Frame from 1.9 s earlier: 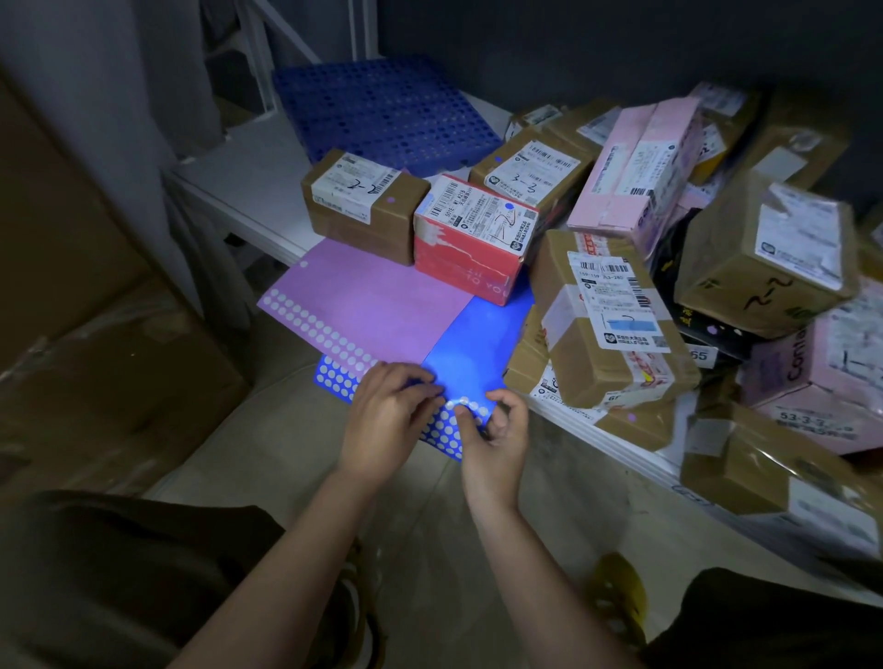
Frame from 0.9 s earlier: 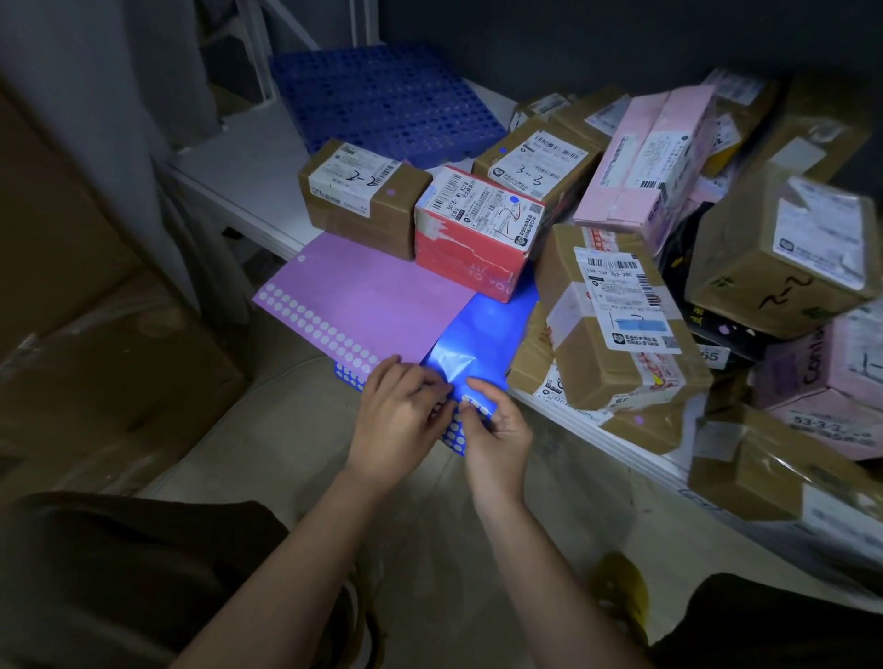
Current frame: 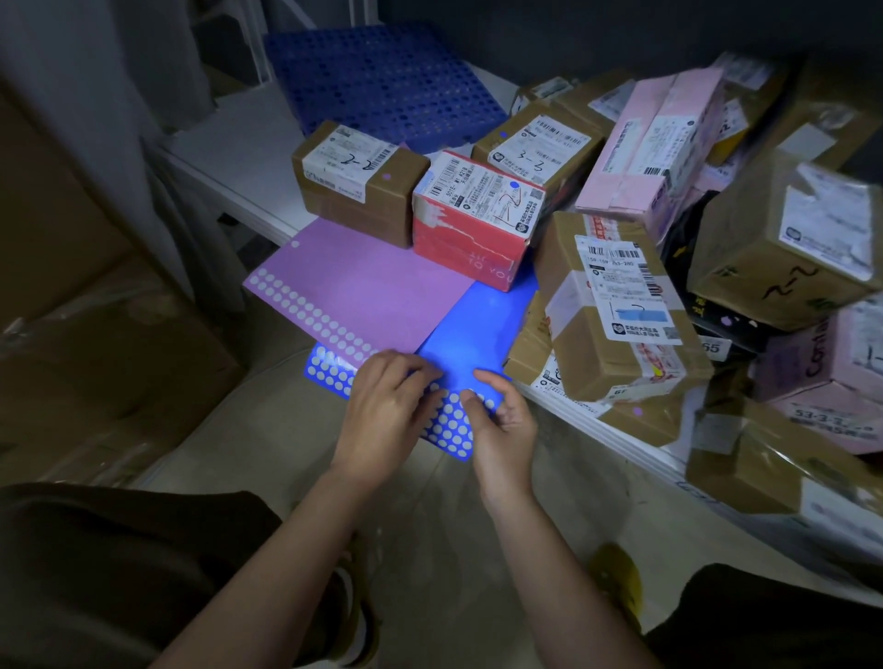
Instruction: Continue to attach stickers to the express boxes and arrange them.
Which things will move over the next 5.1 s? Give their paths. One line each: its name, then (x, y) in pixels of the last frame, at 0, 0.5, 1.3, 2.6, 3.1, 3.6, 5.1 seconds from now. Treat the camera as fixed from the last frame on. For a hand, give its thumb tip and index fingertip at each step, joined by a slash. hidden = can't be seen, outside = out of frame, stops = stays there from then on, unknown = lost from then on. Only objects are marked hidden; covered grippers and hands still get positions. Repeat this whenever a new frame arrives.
blue sticker sheet: (455, 352) (459, 345) (464, 343) (465, 333) stops
left hand: (435, 384)/(430, 370) (452, 389)/(449, 379) (452, 379)/(448, 378) (711, 349)/(701, 345) (674, 394)/(671, 370) (644, 338)/(646, 307) (689, 169)/(623, 135)
right hand: (463, 394)/(470, 374) (465, 393)/(473, 374) (468, 393)/(477, 373) (699, 370)/(717, 359) (700, 373)/(719, 357) (686, 372)/(710, 336) (757, 103)/(797, 77)

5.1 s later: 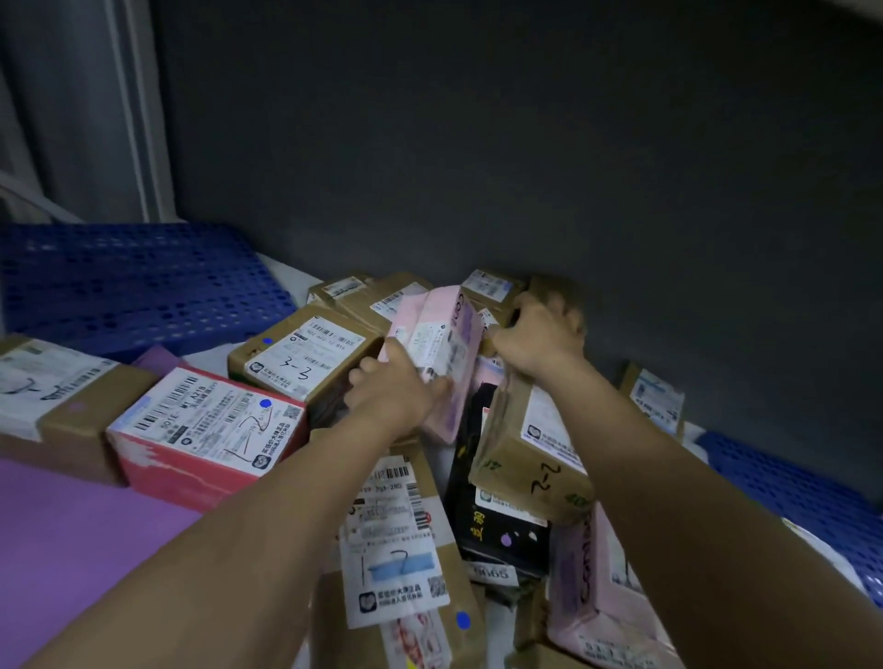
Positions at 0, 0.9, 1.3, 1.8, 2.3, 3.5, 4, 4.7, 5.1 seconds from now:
pink box labelled 58-4-3405: (435, 345) (300, 304) (277, 303) (273, 295) (284, 282) (294, 290) (290, 286) (300, 284) (275, 325)
brown box marked 1-1: (386, 299) (386, 299) (386, 299) (386, 299) (409, 319) (425, 319) (419, 309) (444, 254) (381, 294)
left hand: (450, 374)/(392, 341) (295, 278)/(291, 316) (259, 276)/(246, 294) (250, 264)/(235, 247) (329, 298)/(302, 271) (325, 305)/(310, 272) (323, 307)/(309, 275) (347, 302)/(330, 277) (268, 211)/(383, 309)
right hand: (489, 321)/(517, 300) (344, 294)/(342, 310) (307, 296)/(310, 317) (305, 361)/(300, 351) (396, 364)/(409, 356) (433, 343)/(429, 313) (407, 360)/(419, 304) (434, 308)/(512, 236) (406, 450)/(534, 319)

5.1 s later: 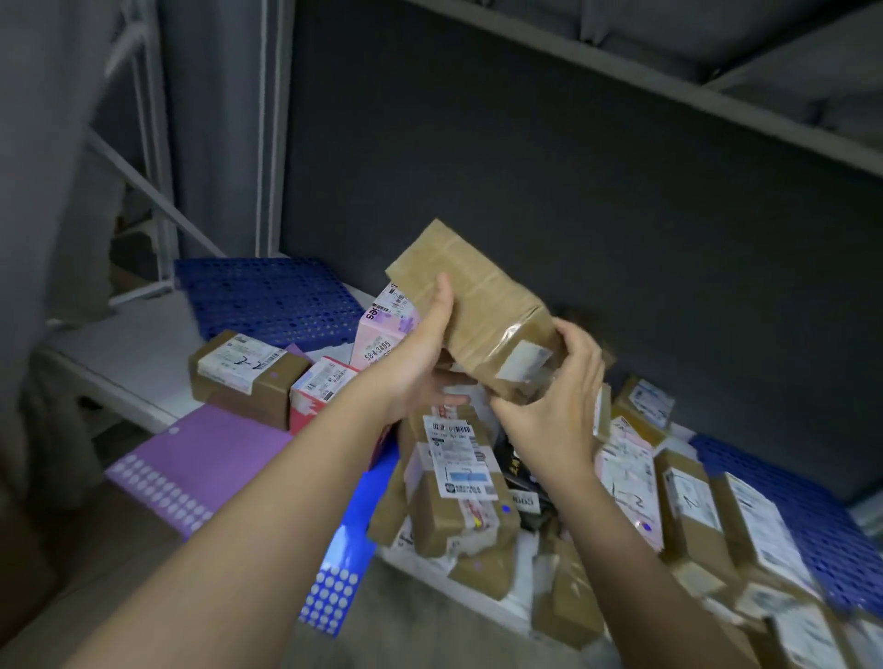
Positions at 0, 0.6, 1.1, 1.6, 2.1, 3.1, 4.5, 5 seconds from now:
purple sticker sheet: (200, 462) (200, 462) (200, 462) (200, 462) (200, 462) (227, 479) (232, 468) (230, 470)
brown box marked 1-1: (476, 309) (492, 345) (472, 370) (478, 383) (486, 427) stops
left hand: (450, 274)/(475, 317) (446, 382)/(463, 363) (440, 369)/(377, 354) (460, 419)/(422, 405) (434, 456)/(435, 443) (245, 551)/(193, 521) (254, 521)/(261, 525) (250, 529)/(256, 516)
right hand: (489, 385)/(554, 321) (551, 443)/(564, 388) (532, 445)/(561, 405) (524, 418)/(561, 400) (524, 434)/(538, 404) (277, 538)/(289, 521) (267, 531)/(278, 490) (274, 531)/(301, 491)

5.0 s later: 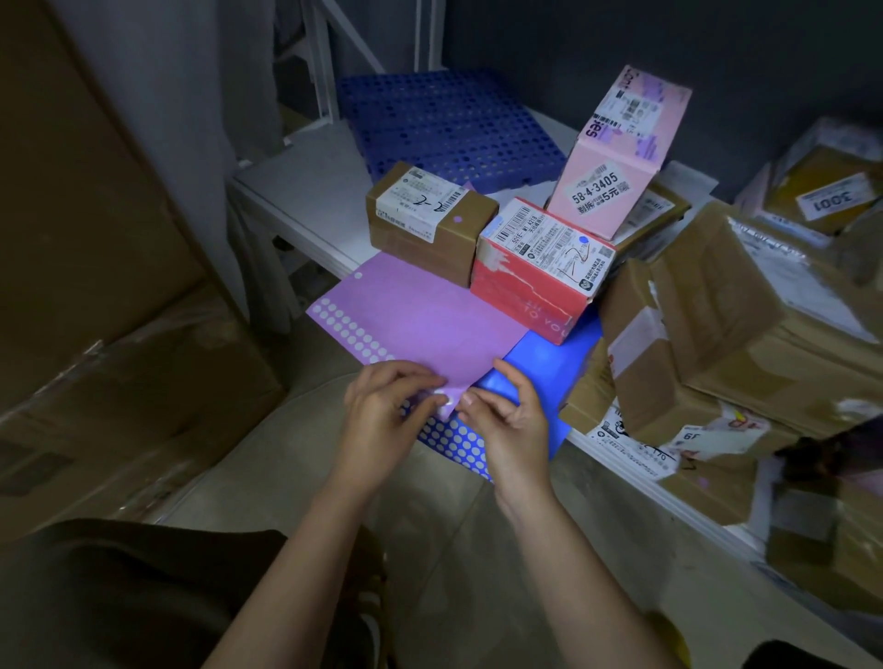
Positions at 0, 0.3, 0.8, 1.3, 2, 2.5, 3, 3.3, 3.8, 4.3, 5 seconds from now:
brown box marked 1-1: (768, 314) (768, 314) (768, 314) (768, 314) (768, 314) (768, 314) (766, 313) (740, 303) (730, 293) (772, 265) outside
purple dot sticker: hidden hidden hidden (461, 396) (464, 406) (861, 575) outside outside outside outside hidden
left hand: (443, 391)/(445, 378) (443, 394)/(447, 379) (444, 402)/(454, 389) (452, 397)/(450, 397) (458, 380)/(456, 379) (695, 436)/(683, 423) outside/(819, 253) (818, 317)/(769, 253) (816, 325)/(771, 264) (874, 316)/(817, 240) unknown
right hand: (464, 395)/(490, 359) (457, 409)/(487, 362) (455, 410)/(485, 371) (460, 402)/(489, 350) (481, 400)/(488, 383) (693, 435)/(699, 439) outside outside outside outside unknown

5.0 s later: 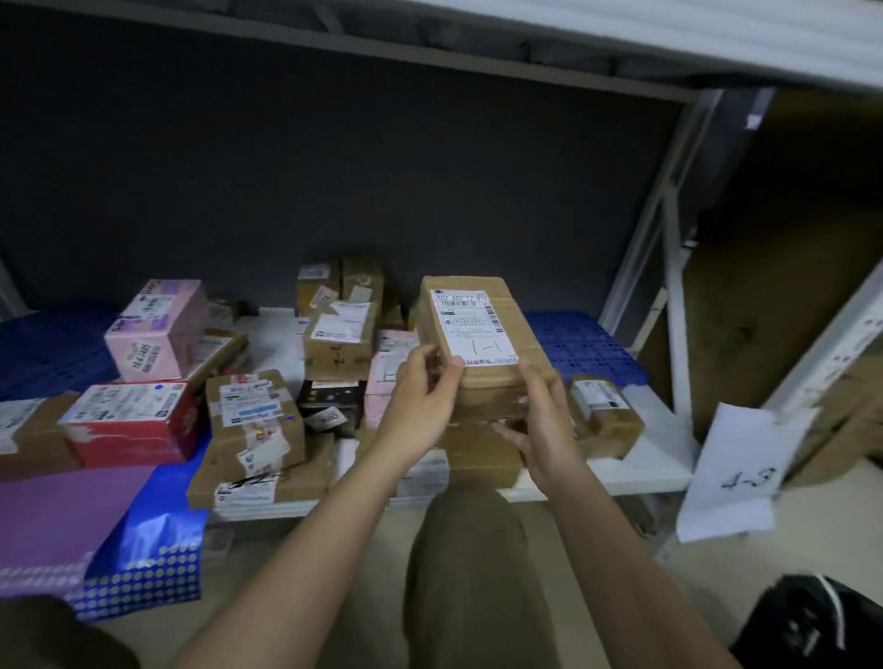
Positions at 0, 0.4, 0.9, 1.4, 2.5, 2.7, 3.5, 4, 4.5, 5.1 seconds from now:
brown box marked 1-1: (476, 342) (608, 387) (677, 393) (643, 419) (665, 413) stops
brown box marked 3-1: (493, 366) (493, 366) (493, 366) (493, 366) (488, 338) (481, 334) (481, 340) (505, 343) stops
pink box marked 1-2: (392, 372) (392, 372) (392, 372) (392, 372) (397, 362) (395, 359) (396, 338) stops
narrow brown box marked 2: (446, 373) (446, 373) (446, 373) (446, 373) (449, 370) (446, 364) (438, 327) (449, 343) (446, 346) (448, 352)
brown box with blue-striped label marked 3-2: (435, 310) (435, 310) (435, 310) (435, 310) (435, 310) (435, 310) (435, 310) (446, 307) (445, 306) (450, 269)
left hand: (460, 350)/(443, 336) (590, 398)/(587, 392) (619, 422)/(610, 409) (619, 432)/(610, 406) (463, 395)/(443, 350) (460, 386)/(441, 343) (450, 338)/(431, 312) (441, 340)/(443, 317) (439, 315)/(430, 305) (431, 299)/(419, 284)
right hand: (520, 362)/(526, 358) (668, 408)/(676, 411) (744, 392)/(750, 404) (695, 417)/(718, 429) (495, 365)/(490, 324) (489, 347)/(486, 314) (467, 320)/(460, 308) (463, 319)/(452, 317) (422, 307)/(450, 297) (441, 293)/(476, 262)

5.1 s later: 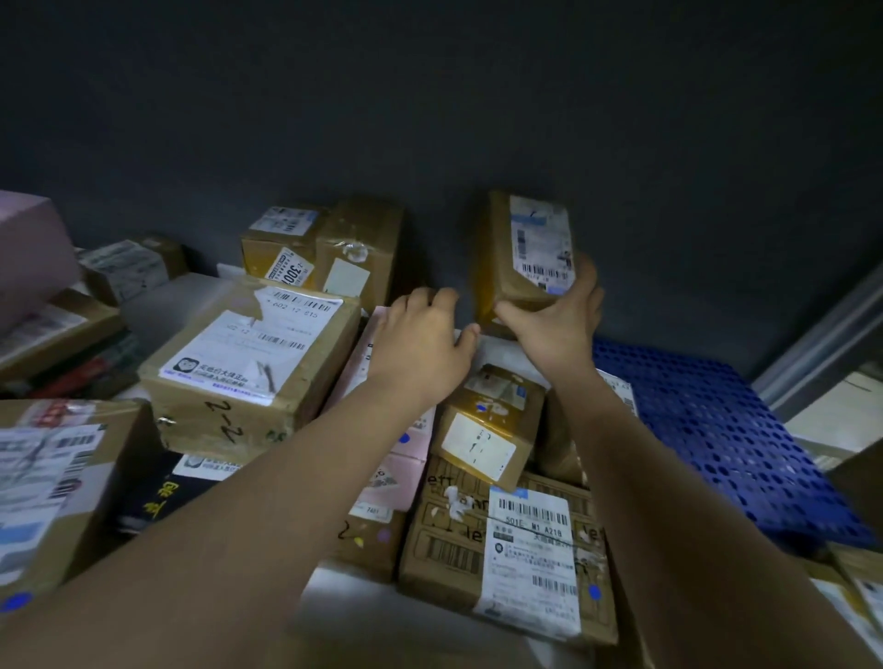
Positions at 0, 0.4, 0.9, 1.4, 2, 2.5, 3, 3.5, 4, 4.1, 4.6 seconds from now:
brown box with blue-striped label marked 3-2: (526, 259) (520, 280) (231, 372) outside (156, 536) (353, 574) (341, 576) (375, 573) stops
left hand: (477, 317)/(459, 281) (498, 292)/(454, 294) unknown
right hand: (500, 303)/(581, 254) (460, 412)/(633, 287) (25, 668)/(270, 432) unknown

